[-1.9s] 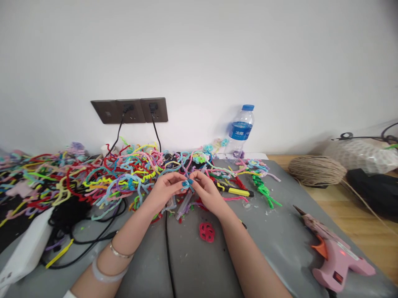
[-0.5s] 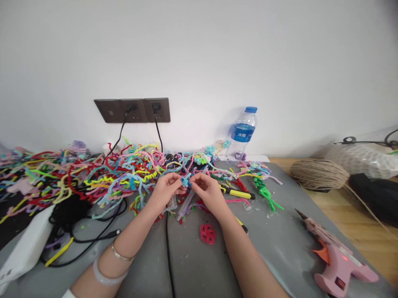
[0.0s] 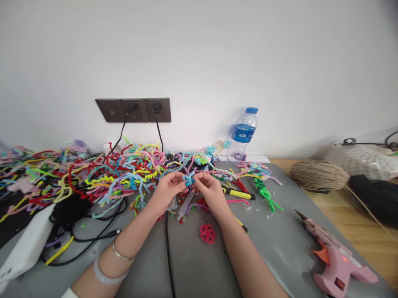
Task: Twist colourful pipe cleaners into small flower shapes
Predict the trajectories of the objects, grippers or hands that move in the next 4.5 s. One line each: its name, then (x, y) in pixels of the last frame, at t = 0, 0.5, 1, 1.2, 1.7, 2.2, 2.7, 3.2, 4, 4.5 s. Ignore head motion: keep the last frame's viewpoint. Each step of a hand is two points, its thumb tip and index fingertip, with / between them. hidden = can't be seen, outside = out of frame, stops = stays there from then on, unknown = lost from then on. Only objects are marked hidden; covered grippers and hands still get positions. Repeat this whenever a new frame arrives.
light blue pipe cleaner flower: (188, 180) (188, 181) (188, 179) (188, 180) (189, 181) (190, 188) (188, 191) (188, 180) stops
left hand: (192, 182)/(188, 180) (191, 183)/(185, 182) (190, 179)/(188, 180) (191, 181)/(188, 182) (191, 182)/(184, 184) (191, 189)/(186, 193) (189, 190)/(187, 193) (192, 183)/(190, 183) (185, 183)/(183, 187) (184, 181)/(184, 176)
right hand: (192, 178)/(193, 183) (192, 179)/(192, 182) (193, 178)/(194, 180) (191, 179)/(193, 185) (194, 180)/(192, 182) (192, 184)/(193, 187) (190, 188)/(188, 190) (194, 180)/(193, 183) (190, 181)/(189, 183) (189, 184)/(190, 187)

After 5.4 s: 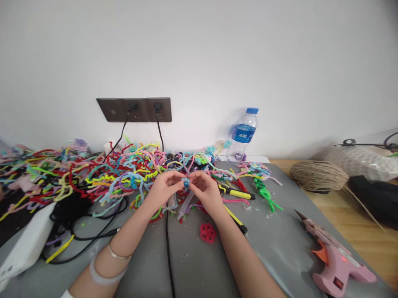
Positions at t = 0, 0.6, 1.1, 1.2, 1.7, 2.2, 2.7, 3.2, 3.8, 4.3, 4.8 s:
left hand: (189, 183)/(186, 179) (189, 180)/(186, 177) (186, 177)/(181, 180) (186, 177)/(180, 181) (189, 178)/(184, 177) (187, 178)/(184, 180) (187, 186)/(184, 186) (188, 185)/(185, 183) (189, 183)/(188, 183) (189, 185)/(187, 189) (191, 183)/(188, 185)
right hand: (186, 183)/(188, 179) (190, 178)/(189, 177) (188, 183)/(190, 179) (189, 183)/(189, 180) (193, 181)/(191, 183) (192, 181)/(190, 183) (191, 181)/(191, 182) (191, 180)/(191, 182) (190, 177)/(194, 182) (190, 180)/(194, 187) (190, 179)/(191, 181)

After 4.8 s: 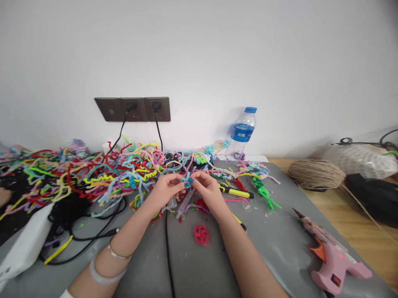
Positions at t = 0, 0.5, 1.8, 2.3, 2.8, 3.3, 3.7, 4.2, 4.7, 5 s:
light blue pipe cleaner flower: (187, 180) (191, 188) (187, 179) (187, 180) (187, 182) (187, 179) (189, 184) stops
left hand: (190, 183)/(187, 184) (190, 194)/(187, 195) (187, 177)/(183, 179) (186, 181)/(181, 180) (188, 184)/(184, 181) (188, 181)/(180, 181) (192, 188)/(185, 188) (190, 182)/(188, 180) (188, 188)/(187, 186) (189, 185)/(188, 182)
right hand: (189, 178)/(190, 181) (190, 187)/(193, 184) (190, 177)/(188, 177) (187, 181)/(188, 180) (188, 181)/(188, 183) (189, 182)/(187, 178) (190, 183)/(190, 183) (193, 177)/(191, 174) (189, 183)/(194, 186) (191, 182)/(193, 187)

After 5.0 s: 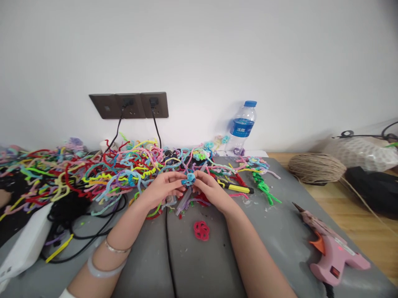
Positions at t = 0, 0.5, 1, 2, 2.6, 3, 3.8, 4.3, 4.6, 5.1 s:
left hand: (188, 182)/(187, 178) (188, 178)/(189, 176) (187, 179)/(187, 179) (182, 179)/(184, 180) (191, 178)/(186, 178) (188, 177)/(187, 178) (185, 184)/(185, 187) (187, 181)/(186, 182) (188, 180)/(188, 177) (186, 184)/(190, 179)
right hand: (190, 179)/(193, 184) (187, 179)/(191, 180) (190, 175)/(190, 178) (187, 178)/(186, 179) (192, 173)/(191, 176) (189, 175)/(189, 177) (188, 178)/(189, 180) (188, 174)/(187, 179) (191, 173)/(190, 177) (190, 175)/(198, 177)

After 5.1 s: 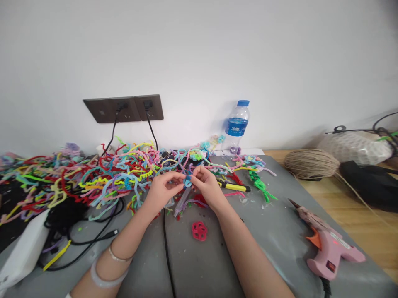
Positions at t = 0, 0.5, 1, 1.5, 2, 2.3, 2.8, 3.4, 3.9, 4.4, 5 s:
light blue pipe cleaner flower: (188, 181) (187, 182) (185, 175) (184, 178) (185, 182) (184, 177) (181, 175) (184, 174) (183, 175) stops
left hand: (182, 185)/(186, 180) (182, 185)/(184, 182) (181, 179)/(178, 173) (185, 179)/(182, 177) (185, 179)/(182, 178) (184, 176)/(180, 176) (183, 176)/(176, 178) (182, 177)/(181, 174) (183, 182)/(183, 169) (181, 182)/(183, 173) (184, 176)/(181, 174)
right hand: (186, 177)/(194, 178) (185, 177)/(193, 178) (187, 174)/(187, 172) (187, 175)/(189, 176) (188, 179)/(188, 181) (189, 173)/(190, 177) (184, 179)/(184, 183) (189, 175)/(189, 175) (189, 177)/(187, 175) (190, 177)/(187, 177) (188, 178)/(185, 180)

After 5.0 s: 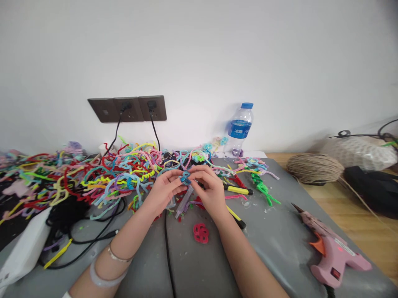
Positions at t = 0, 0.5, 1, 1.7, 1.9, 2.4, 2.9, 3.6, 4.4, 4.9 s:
light blue pipe cleaner flower: (185, 178) (185, 182) (186, 183) (187, 207) (187, 204) (184, 182) (186, 181) (185, 181) (185, 179) (186, 178)
left hand: (187, 178)/(184, 175) (187, 183)/(185, 176) (187, 180)/(184, 180) (186, 205)/(183, 200) (188, 202)/(184, 196) (182, 181)/(183, 178) (183, 182)/(183, 180) (186, 181)/(182, 184) (185, 179)/(184, 181) (185, 179)/(186, 181)
right hand: (191, 179)/(188, 181) (190, 179)/(189, 181) (190, 180)/(190, 181) (189, 199)/(188, 199) (189, 195)/(188, 196) (189, 181)/(186, 182) (186, 178)/(187, 182) (186, 178)/(186, 182) (186, 176)/(185, 177) (186, 180)/(185, 178)

